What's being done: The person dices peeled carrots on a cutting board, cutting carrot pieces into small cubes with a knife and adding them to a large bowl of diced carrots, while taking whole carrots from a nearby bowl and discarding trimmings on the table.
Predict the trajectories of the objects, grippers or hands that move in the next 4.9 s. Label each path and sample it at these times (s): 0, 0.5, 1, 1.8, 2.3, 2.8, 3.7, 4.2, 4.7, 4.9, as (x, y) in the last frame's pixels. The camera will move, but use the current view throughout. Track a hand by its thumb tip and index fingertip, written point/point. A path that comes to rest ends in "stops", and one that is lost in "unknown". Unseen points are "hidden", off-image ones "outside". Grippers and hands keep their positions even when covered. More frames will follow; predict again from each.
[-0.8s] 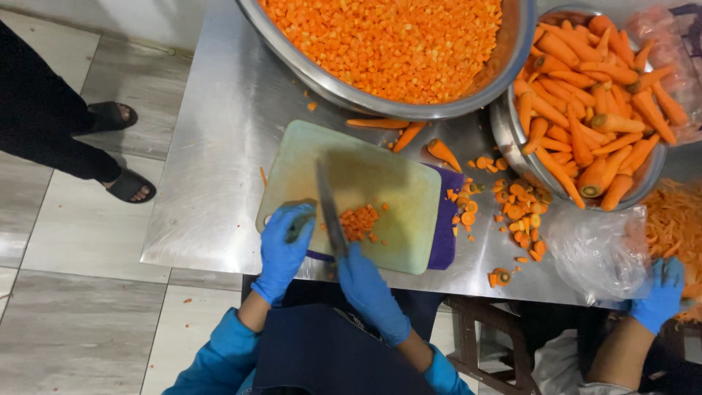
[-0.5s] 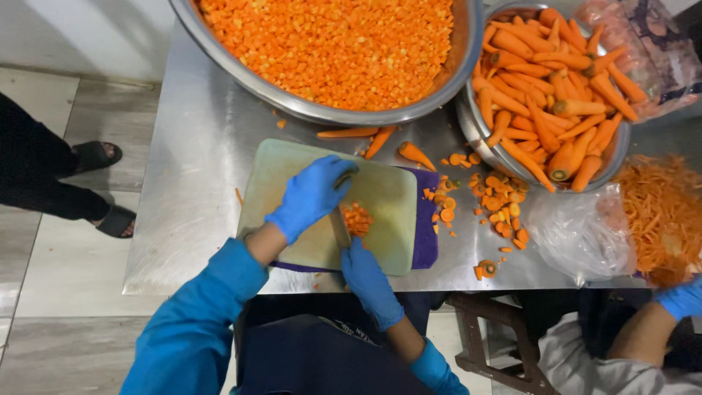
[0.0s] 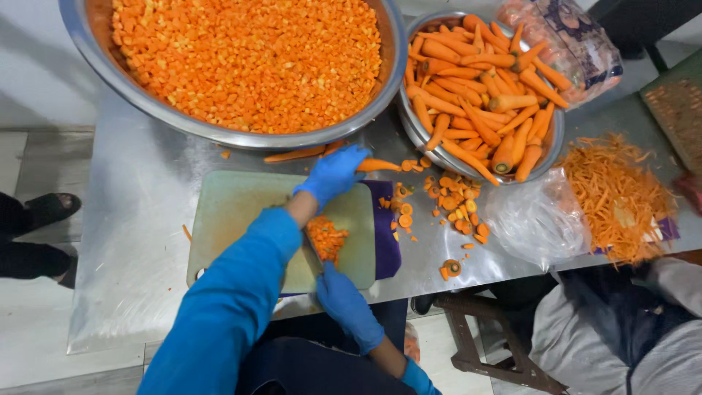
kitchen knife: (313, 255) (271, 231) (259, 219) (292, 233) (265, 229) (387, 203) (268, 233) (259, 240) (257, 235) (269, 234)
peeled carrot: (373, 166) (259, 269) (263, 261) (265, 266) (264, 268) (274, 261) (265, 262) (263, 263) (269, 251) (270, 259)
left hand: (371, 172)/(373, 150) (259, 281)/(249, 254) (266, 266)/(260, 249) (273, 275)/(267, 255) (273, 277)/(265, 257) (276, 277)/(270, 245) (273, 270)/(260, 254) (262, 272)/(256, 257) stops
right hand: (317, 275)/(323, 267) (294, 273)/(299, 248) (276, 256)/(282, 237) (318, 271)/(322, 249) (293, 272)/(296, 248) (384, 246)/(402, 218) (295, 284)/(299, 256) (297, 292)/(294, 264) (286, 276)/(290, 258) (298, 283)/(302, 267)

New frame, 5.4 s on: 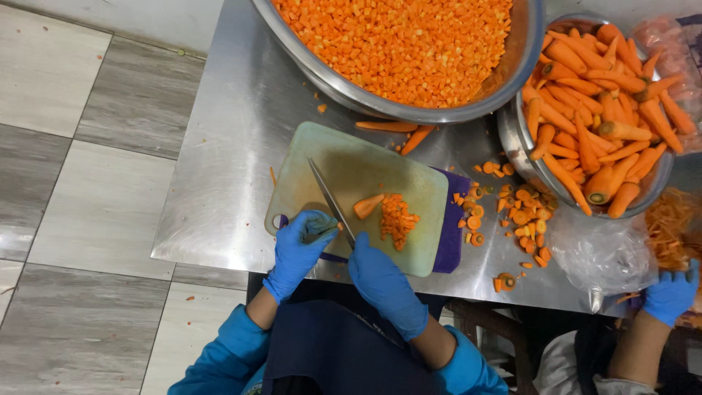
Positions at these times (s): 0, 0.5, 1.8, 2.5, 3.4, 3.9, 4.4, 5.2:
kitchen knife: (333, 204) (317, 195) (333, 227) (363, 218) (338, 190) (325, 198) (323, 199) (299, 208)
peeled carrot: (339, 227) (340, 227) (335, 235) (343, 237) (335, 228) (332, 228) (329, 231) (378, 202)
left hand: (335, 231)/(325, 219) (338, 235)/(335, 218) (304, 231)/(324, 202) (332, 244)/(347, 224) (327, 247)/(325, 232) (327, 246)/(326, 230) (327, 244)/(318, 234) (374, 204)/(372, 193)
right hand: (353, 262)/(360, 236) (340, 254)/(349, 233) (361, 266)/(363, 246) (375, 257)/(380, 240) (354, 237)/(360, 222) (350, 241)/(355, 222) (342, 247)/(348, 231) (333, 266)/(336, 249)

